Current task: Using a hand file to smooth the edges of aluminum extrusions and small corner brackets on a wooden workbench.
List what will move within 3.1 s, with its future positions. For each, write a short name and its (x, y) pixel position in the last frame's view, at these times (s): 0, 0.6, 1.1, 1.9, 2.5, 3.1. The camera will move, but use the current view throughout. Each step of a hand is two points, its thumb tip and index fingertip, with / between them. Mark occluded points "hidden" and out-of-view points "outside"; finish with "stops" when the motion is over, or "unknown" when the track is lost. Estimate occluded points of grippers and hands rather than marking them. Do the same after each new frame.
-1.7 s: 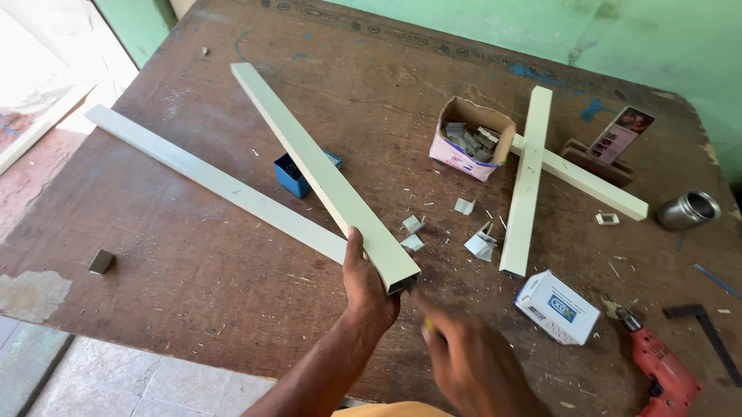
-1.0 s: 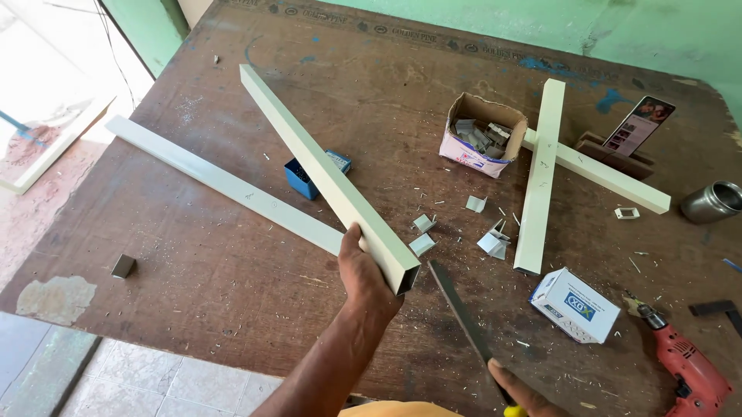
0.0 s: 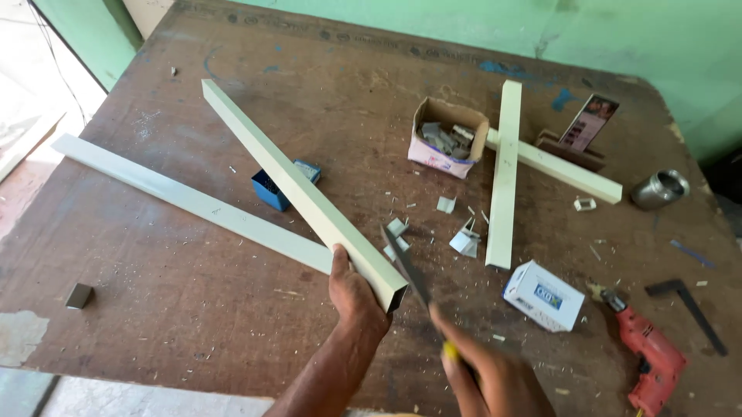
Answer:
long cream aluminum extrusion: (299, 190) (307, 185) (306, 178) (304, 168) stops
hand file with yellow and black handle: (424, 299) (435, 336) (420, 319) (455, 319) (428, 323) (414, 326)
left hand: (338, 251)/(360, 247) (335, 228)/(365, 230) (333, 227)/(362, 223) (355, 209)/(355, 209) (320, 201)/(347, 204) (327, 204)/(351, 207)
right hand: (442, 350)/(433, 308) (444, 363)/(436, 320) (448, 360)/(437, 315) (473, 372)/(470, 324) (458, 392)/(449, 342) (431, 368)/(418, 314)

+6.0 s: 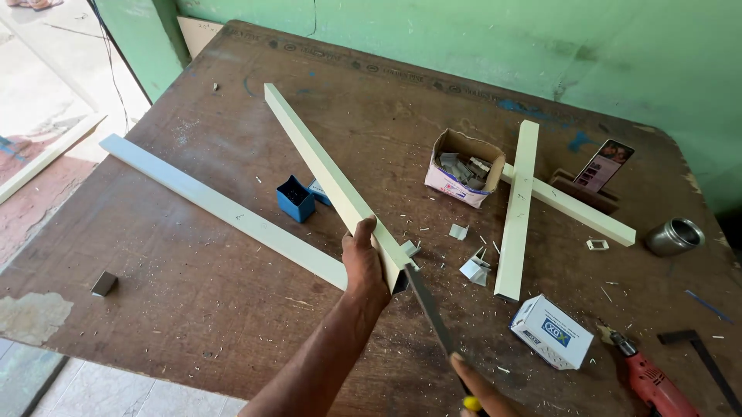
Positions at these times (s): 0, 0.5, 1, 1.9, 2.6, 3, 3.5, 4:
long cream aluminum extrusion: (333, 182) (332, 187) (332, 196) (328, 194) (327, 204) (325, 211) (298, 202) (225, 208)
hand file with yellow and black handle: hidden (418, 295) (443, 326) (422, 303) (428, 331) (416, 329) (441, 340) (469, 361)
left hand: (373, 221)/(364, 229) (375, 235)/(364, 236) (354, 239)/(392, 238) (353, 242)/(386, 242) (350, 254)/(384, 255) (349, 273)/(373, 277) (368, 280)/(359, 274) (327, 254)/(319, 254)

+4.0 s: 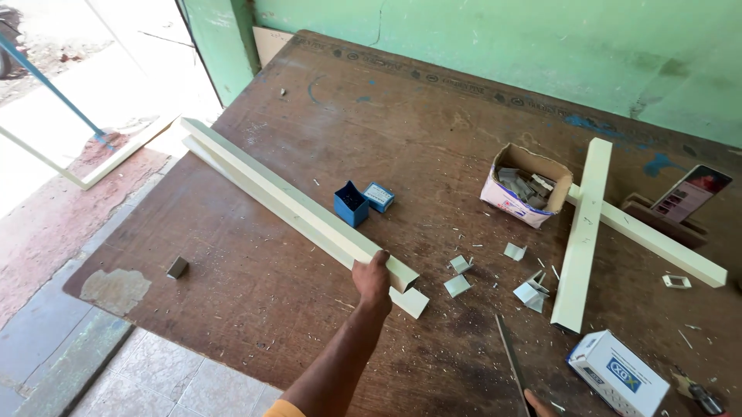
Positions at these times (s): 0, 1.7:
long cream aluminum extrusion: (294, 200) (318, 200)
left hand: (384, 253)/(375, 253) (378, 298)/(404, 249)

